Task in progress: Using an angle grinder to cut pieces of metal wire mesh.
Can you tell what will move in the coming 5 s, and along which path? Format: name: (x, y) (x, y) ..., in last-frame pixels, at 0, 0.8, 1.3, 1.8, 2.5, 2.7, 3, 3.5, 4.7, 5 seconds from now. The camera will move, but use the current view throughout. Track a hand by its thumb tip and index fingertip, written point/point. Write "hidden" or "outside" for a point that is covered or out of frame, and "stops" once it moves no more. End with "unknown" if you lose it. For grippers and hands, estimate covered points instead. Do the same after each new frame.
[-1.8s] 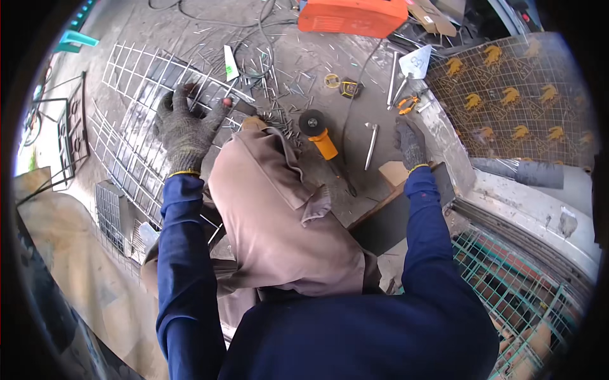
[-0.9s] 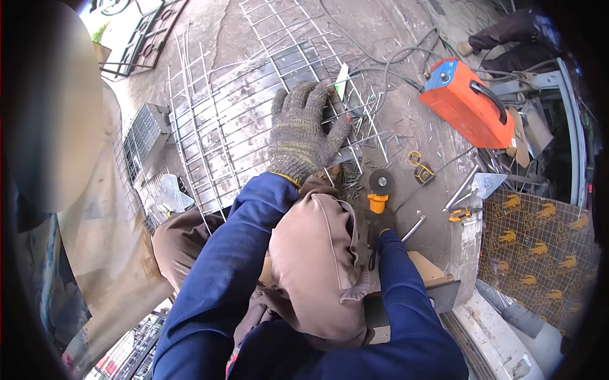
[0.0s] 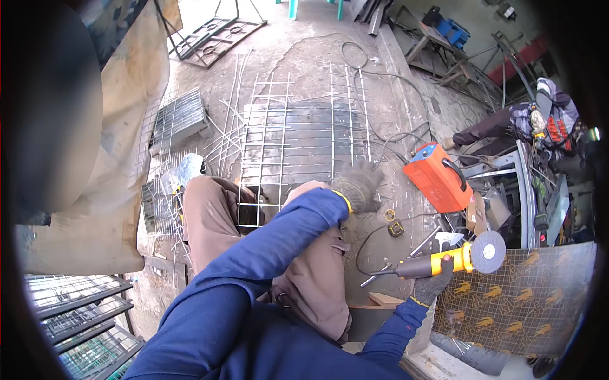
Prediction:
yellow angle grinder: (451, 259) (436, 253) (437, 259) (426, 254) (405, 212) (402, 211) (399, 211) stops
left hand: (375, 208)/(377, 178) (389, 280)/(405, 257) (388, 284)/(398, 267) (356, 172)/(355, 129) (364, 161)/(350, 122) unknown
right hand: (448, 256)/(446, 246) (434, 246)/(435, 244) (434, 252)/(435, 251) (411, 257)/(425, 252) (389, 226)/(401, 215) (386, 227)/(397, 215) (384, 228)/(396, 216) (385, 227)/(397, 218) (385, 229)/(397, 219) (385, 224)/(398, 214)

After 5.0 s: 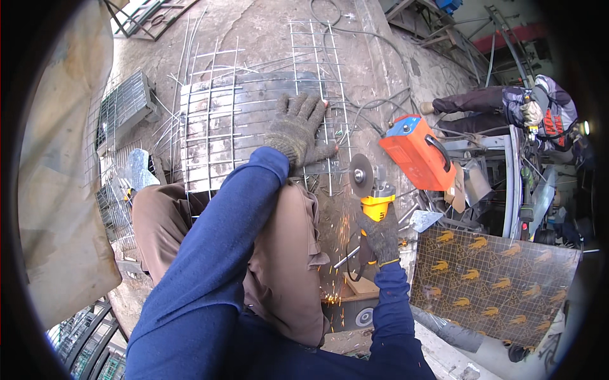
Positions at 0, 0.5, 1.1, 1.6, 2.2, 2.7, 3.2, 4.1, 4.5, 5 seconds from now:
yellow angle grinder: (376, 209) (389, 192) (381, 187) (379, 187) (378, 185) (382, 166) (380, 163) (377, 164) (378, 163) (385, 149)
right hand: (360, 216)/(374, 202) (372, 200)/(385, 186) (364, 196)/(378, 184) (363, 197)/(377, 185) (362, 196)/(376, 184) (365, 177)/(379, 165) (364, 175)/(377, 165) (361, 176)/(374, 167) (360, 175)/(374, 166) (367, 161)/(379, 153)

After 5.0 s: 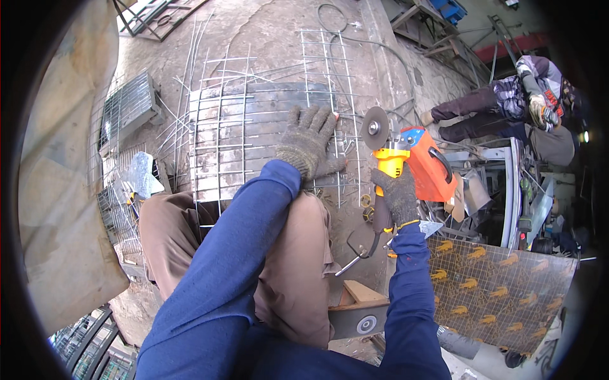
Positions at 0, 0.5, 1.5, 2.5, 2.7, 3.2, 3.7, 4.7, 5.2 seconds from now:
yellow angle grinder: (390, 163) (383, 155) (381, 153) (426, 203) (421, 208) (397, 201) (384, 187) stops
narrow wire mesh strip: hidden hidden hidden (336, 147) (338, 165) (334, 159) stops
right hand: (373, 175)/(384, 167) (366, 168)/(380, 161) (365, 166)/(378, 158) (409, 208)/(420, 200) (404, 212)/(415, 204) (380, 210)/(392, 198) (368, 198)/(378, 186) stops

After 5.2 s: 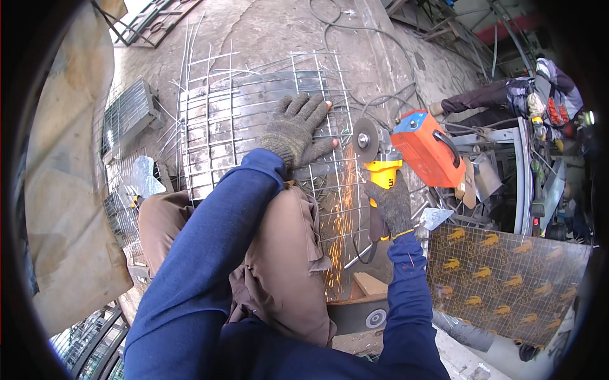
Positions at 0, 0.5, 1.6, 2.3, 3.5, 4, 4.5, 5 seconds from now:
yellow angle grinder: (383, 175) (383, 169) (383, 153) (382, 153) (381, 130) stops
right hand: (365, 186)/(380, 174) (367, 181)/(380, 170) (366, 166)/(379, 158) (364, 168)/(377, 160) (363, 143)/(377, 132) stops

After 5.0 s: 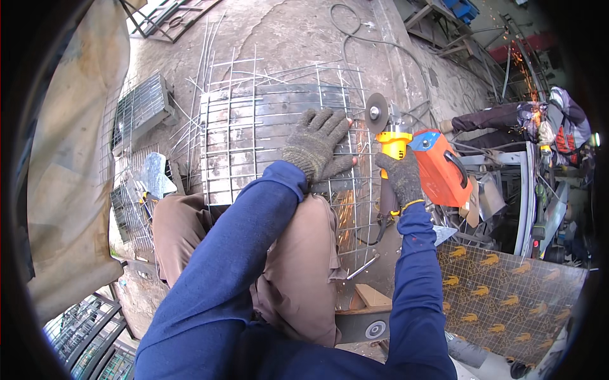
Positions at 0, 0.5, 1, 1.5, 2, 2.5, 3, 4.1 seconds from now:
yellow angle grinder: (394, 146) (395, 142) (399, 133) (393, 124) (391, 125) (392, 124) (391, 123) (388, 104)
right hand: (377, 158)/(390, 148) (378, 154)/(392, 144) (381, 143)/(394, 136) (376, 135)/(390, 129) (374, 135)/(388, 128) (375, 135)/(387, 127) (376, 133)/(387, 126) (373, 115)/(383, 113)

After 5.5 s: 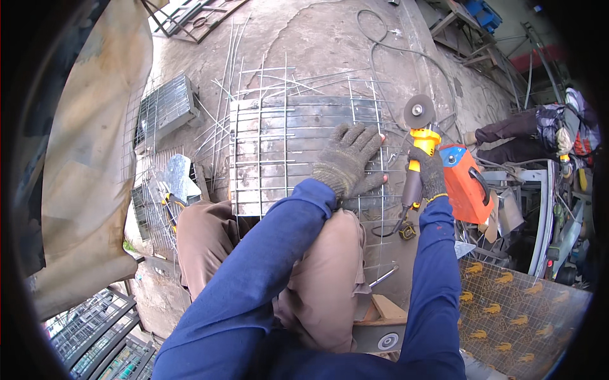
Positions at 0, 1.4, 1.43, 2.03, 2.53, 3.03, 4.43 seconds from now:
yellow angle grinder: (422, 145) (441, 292) (441, 292) (435, 301) (430, 300) (432, 292) (433, 289)
narrow wire mesh strip: (381, 174) (370, 155) (370, 155) (370, 155) (368, 161) (371, 146) (174, 235)
left hand: (386, 178)/(381, 135) (395, 331)/(392, 310) (395, 331)/(391, 310) (374, 283)/(376, 255) (375, 190)/(368, 174) (373, 177)/(374, 167) (157, 223)/(145, 202)
right hand: (410, 152)/(415, 150) (444, 290)/(439, 278) (442, 291)/(437, 279) (436, 300)/(429, 289) (428, 299)/(424, 292) (418, 289)/(417, 280) (430, 290)/(430, 281)

